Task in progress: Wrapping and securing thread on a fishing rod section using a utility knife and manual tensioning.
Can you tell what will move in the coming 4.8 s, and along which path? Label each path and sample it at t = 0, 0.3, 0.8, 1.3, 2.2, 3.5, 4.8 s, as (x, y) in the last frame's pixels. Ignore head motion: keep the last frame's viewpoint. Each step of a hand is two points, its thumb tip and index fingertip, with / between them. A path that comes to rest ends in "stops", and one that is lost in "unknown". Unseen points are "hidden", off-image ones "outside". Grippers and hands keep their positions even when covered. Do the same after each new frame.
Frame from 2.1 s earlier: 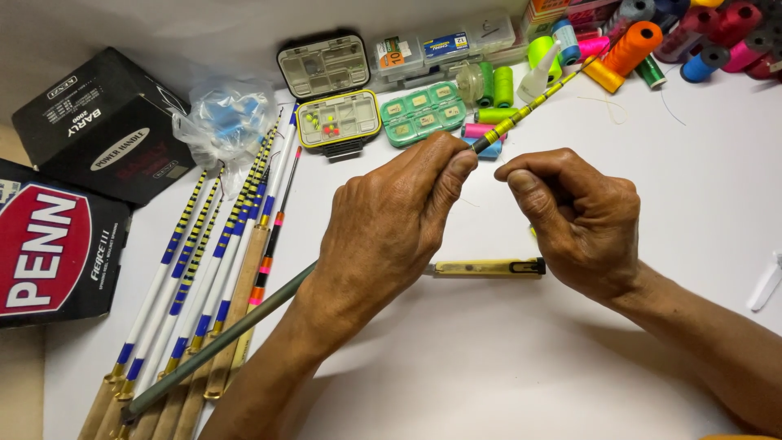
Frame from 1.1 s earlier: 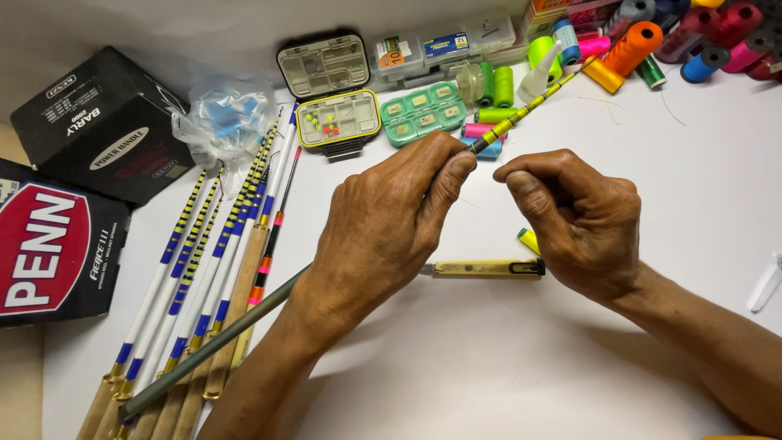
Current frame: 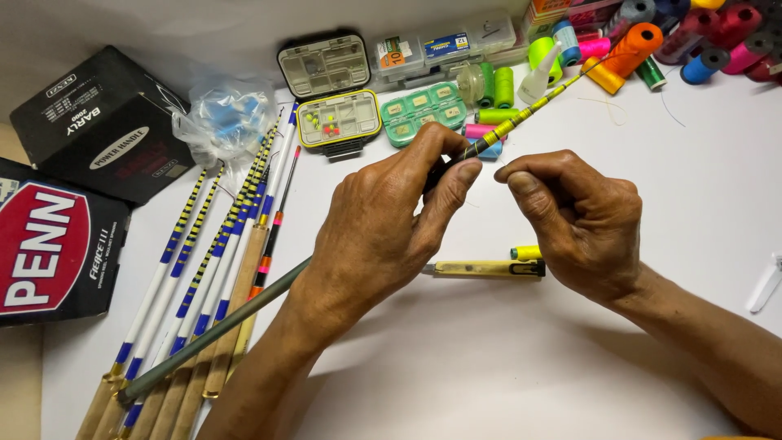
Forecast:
dark fishing rod with yellow-banded tip: (472, 150) (480, 148) (480, 151) (476, 161) (482, 168) (485, 168) (489, 182)
strand of yellow thread: (491, 166) (491, 167) (491, 167) (496, 182) (486, 177) (502, 176) (494, 214)
left hand: (473, 169)/(455, 166) (469, 166)/(469, 166) (473, 171)/(483, 143) (481, 203)/(495, 141) (502, 191)/(504, 132) (488, 188)/(507, 143) (507, 200)/(512, 156)
right hand: (522, 176)/(506, 178) (519, 177)/(506, 177) (523, 177)/(507, 177) (529, 197)/(516, 199) (496, 175)/(490, 177) (513, 179)/(520, 173) (483, 230)/(518, 253)

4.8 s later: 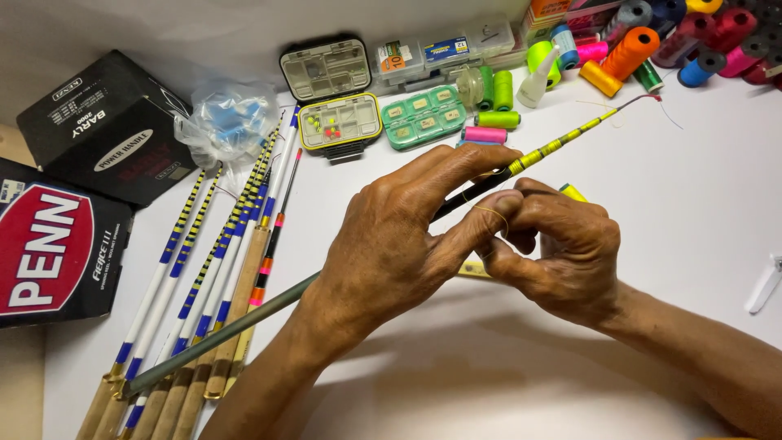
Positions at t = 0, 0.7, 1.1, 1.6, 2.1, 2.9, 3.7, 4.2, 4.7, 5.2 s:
dark fishing rod with yellow-banded tip: (489, 182) (478, 164) (475, 166) (480, 173) (489, 170) (485, 159) (460, 144) (461, 144) (462, 142) (461, 149)
strand of yellow thread: (494, 214) (477, 195) (482, 205) (492, 212) (508, 169) (479, 197) (512, 189) (516, 186) (498, 179) (498, 174)
left hand: (506, 199)/(511, 157) (488, 183)/(497, 146) (495, 191)/(498, 143) (511, 198)/(501, 155) (496, 188)/(503, 150) (485, 178)/(498, 139) (462, 162)/(472, 130) (458, 156)/(443, 162) (450, 149)/(450, 167) (460, 168)/(449, 181)
right hand: (482, 231)/(517, 253) (496, 210)/(524, 196) (492, 205)/(493, 198) (482, 229)/(498, 240) (540, 176)/(543, 168) (486, 238)/(486, 216) (555, 215)/(533, 218) (568, 209)/(542, 213) (527, 204)/(511, 206) (525, 200)/(511, 200)

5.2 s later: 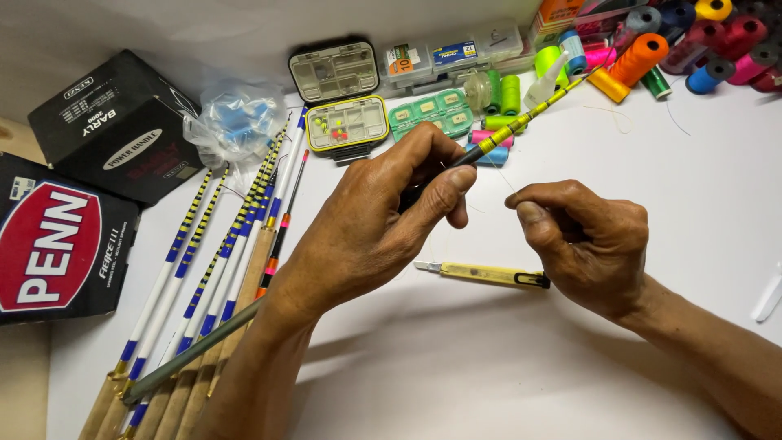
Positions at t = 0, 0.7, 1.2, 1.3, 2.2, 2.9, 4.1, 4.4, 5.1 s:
strand of yellow thread: (505, 180) (515, 197) (512, 182) (508, 181) (513, 176) (512, 172) (523, 197) (521, 200) (515, 213)
left hand: (470, 174)/(458, 187) (479, 176)/(455, 173) (470, 166)/(457, 179) (469, 164)/(457, 180) (479, 179)/(471, 173) (468, 180)/(495, 147) (473, 174)/(496, 145) (475, 179)/(499, 142) (470, 189)/(505, 139)
right hand: (532, 206)/(517, 205) (546, 226)/(529, 225) (543, 208)/(528, 206) (533, 210)/(519, 208) (537, 204)/(523, 201) (535, 189)/(519, 197) (559, 232)/(553, 228) (562, 231)/(545, 234) (535, 243)/(527, 251)

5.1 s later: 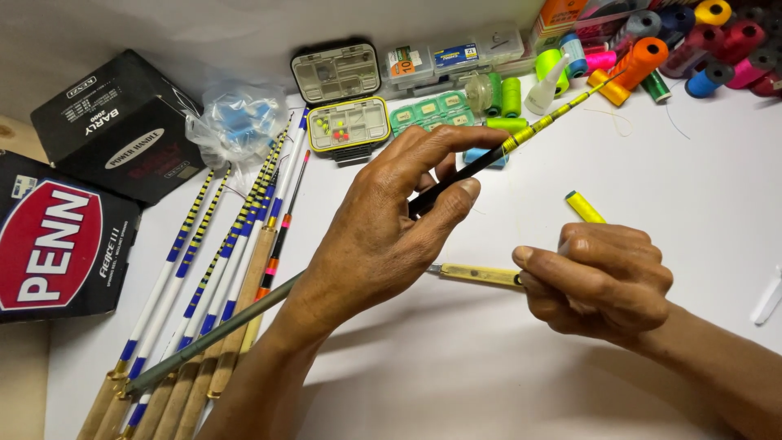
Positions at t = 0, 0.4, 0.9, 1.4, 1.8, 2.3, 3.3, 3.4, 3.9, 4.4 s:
dark fishing rod with yellow-banded tip: (481, 161) (489, 166) (491, 164) (487, 161) (480, 149) (491, 170) (503, 189) (501, 190) (499, 178) (506, 184)
strand of yellow thread: (516, 214) (511, 170) (523, 173) (502, 187) (502, 187) (491, 218) (510, 232) (511, 237) (512, 184) (522, 180)
left hand: (472, 189)/(506, 140) (478, 191)/(511, 148) (482, 189)/(514, 144) (483, 185)/(511, 145) (472, 173)/(502, 127) (524, 213)/(519, 148) (529, 215)/(532, 177) (527, 214)/(531, 182) (509, 189)/(522, 164) (515, 193)/(527, 174)
right hand: (536, 244)/(527, 252) (552, 168)/(538, 166) (543, 194)/(541, 195) (601, 164)/(614, 139) (487, 239)/(484, 207) (471, 295)/(464, 282) (485, 243)/(496, 249) (492, 246)/(487, 254) (555, 174)/(561, 173) (606, 152)/(622, 146)

